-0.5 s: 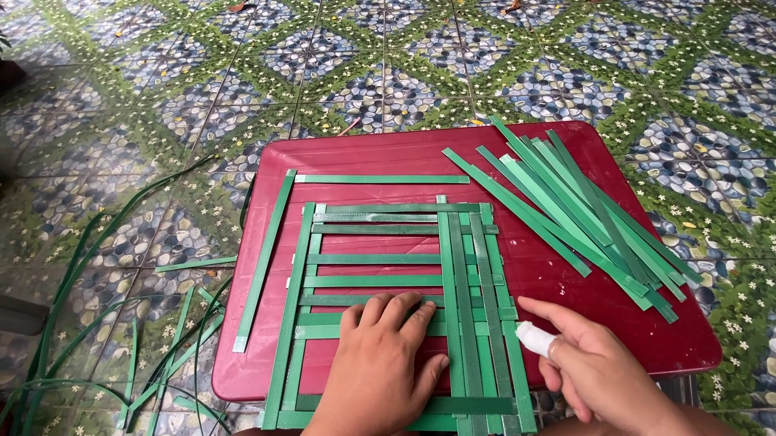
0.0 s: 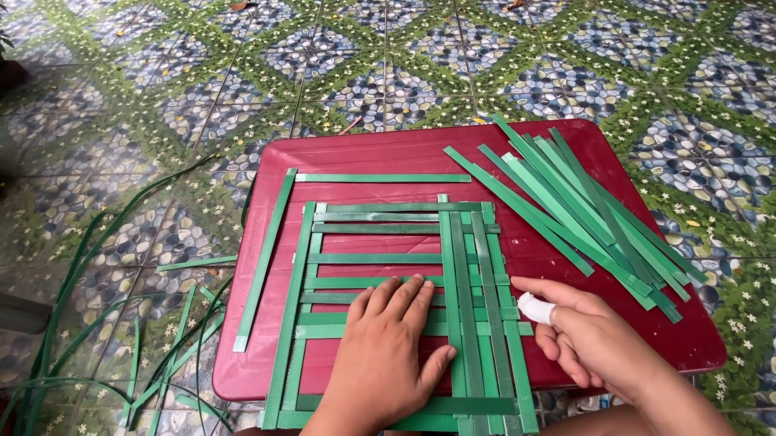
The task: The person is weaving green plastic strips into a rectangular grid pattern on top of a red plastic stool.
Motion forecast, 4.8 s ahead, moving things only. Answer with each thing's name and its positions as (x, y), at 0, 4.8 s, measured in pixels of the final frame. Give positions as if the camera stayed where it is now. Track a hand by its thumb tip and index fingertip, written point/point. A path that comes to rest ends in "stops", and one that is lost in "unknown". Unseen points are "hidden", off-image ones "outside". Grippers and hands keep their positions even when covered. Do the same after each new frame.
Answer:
green plastic strip: (559, 230) (611, 348)
left hand: (453, 348)/(430, 282) (504, 406)/(525, 407)
right hand: (557, 314)/(511, 279) (746, 355)/(715, 340)

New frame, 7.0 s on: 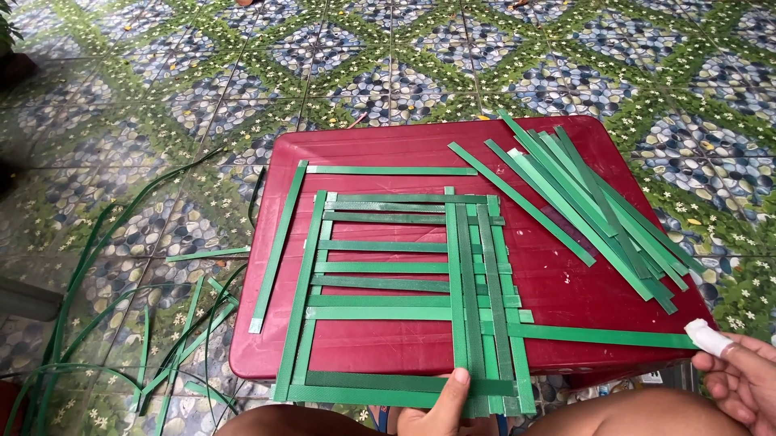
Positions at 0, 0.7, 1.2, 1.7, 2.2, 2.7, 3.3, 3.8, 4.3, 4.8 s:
woven grid of green plastic strips: (405, 294) (406, 298) (402, 297) (402, 301) (403, 302) (405, 301) (404, 300) (402, 301) (407, 301) (399, 311)
green plastic strip: (590, 335) (592, 339) (584, 339) (581, 346) (570, 345) (528, 341) (443, 335) (429, 334) (434, 336) (427, 338)
left hand: (458, 366)/(457, 370) (459, 371)/(452, 372) (452, 368)/(440, 370) (436, 371)/(423, 374) (452, 379)/(438, 387) (461, 383)/(447, 390) (465, 368)/(451, 367) (471, 361)/(456, 353) (472, 365)/(456, 349) (333, 392)/(321, 364)
right hand: (718, 348)/(701, 336) (724, 353)/(707, 343) (721, 354)/(706, 346) (720, 352)/(704, 343) (712, 369)/(697, 348) (667, 366)/(653, 330) (602, 340)/(587, 301) (586, 361)/(569, 324) (572, 370)/(551, 332) (563, 370)/(542, 329)

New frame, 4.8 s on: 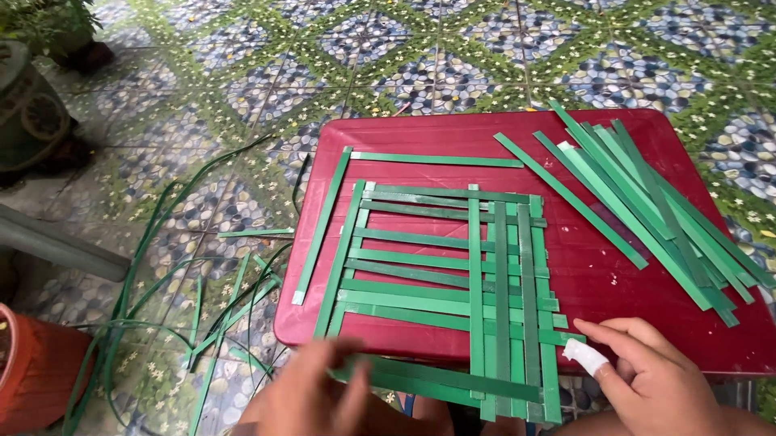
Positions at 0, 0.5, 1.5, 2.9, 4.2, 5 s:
woven grid of green plastic strips: (436, 291) (437, 294) (445, 290) (443, 293) (450, 285) (446, 269)
green plastic strip: (461, 323) (462, 329) (450, 321) (445, 322) (455, 317) (455, 317)
left hand: (370, 360)/(359, 333) (329, 326)/(320, 291) (338, 314)/(331, 287) (472, 347)/(468, 296) (445, 230)/(445, 209) (444, 306)/(444, 281)
right hand: (603, 368)/(583, 325) (608, 357)/(579, 329) (589, 358)/(572, 324) (585, 356)/(571, 319) (601, 250)/(573, 250) (603, 281)/(585, 294)

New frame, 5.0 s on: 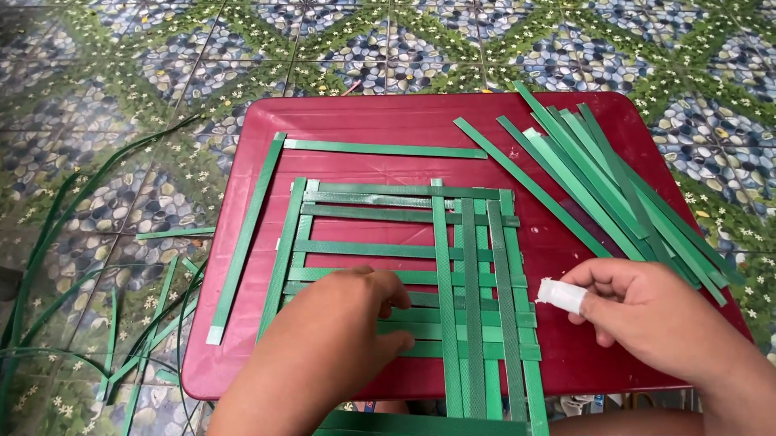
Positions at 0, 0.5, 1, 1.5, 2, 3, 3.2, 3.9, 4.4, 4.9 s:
left hand: (398, 347)/(398, 309) (432, 359)/(426, 329) (447, 363)/(437, 331) (376, 356)/(391, 338) (375, 354)/(390, 344) (445, 357)/(448, 347) (427, 356)/(433, 347) (370, 342)/(377, 337) (377, 338)/(379, 332) (383, 332)/(387, 314)
right hand: (582, 299)/(561, 314) (567, 297)/(553, 318) (557, 300)/(548, 318) (570, 323)/(557, 337) (561, 346)/(552, 355) (570, 347)/(570, 362) (571, 346)/(572, 361) (592, 331)/(560, 338) (573, 332)/(539, 340) (580, 324)/(542, 321)

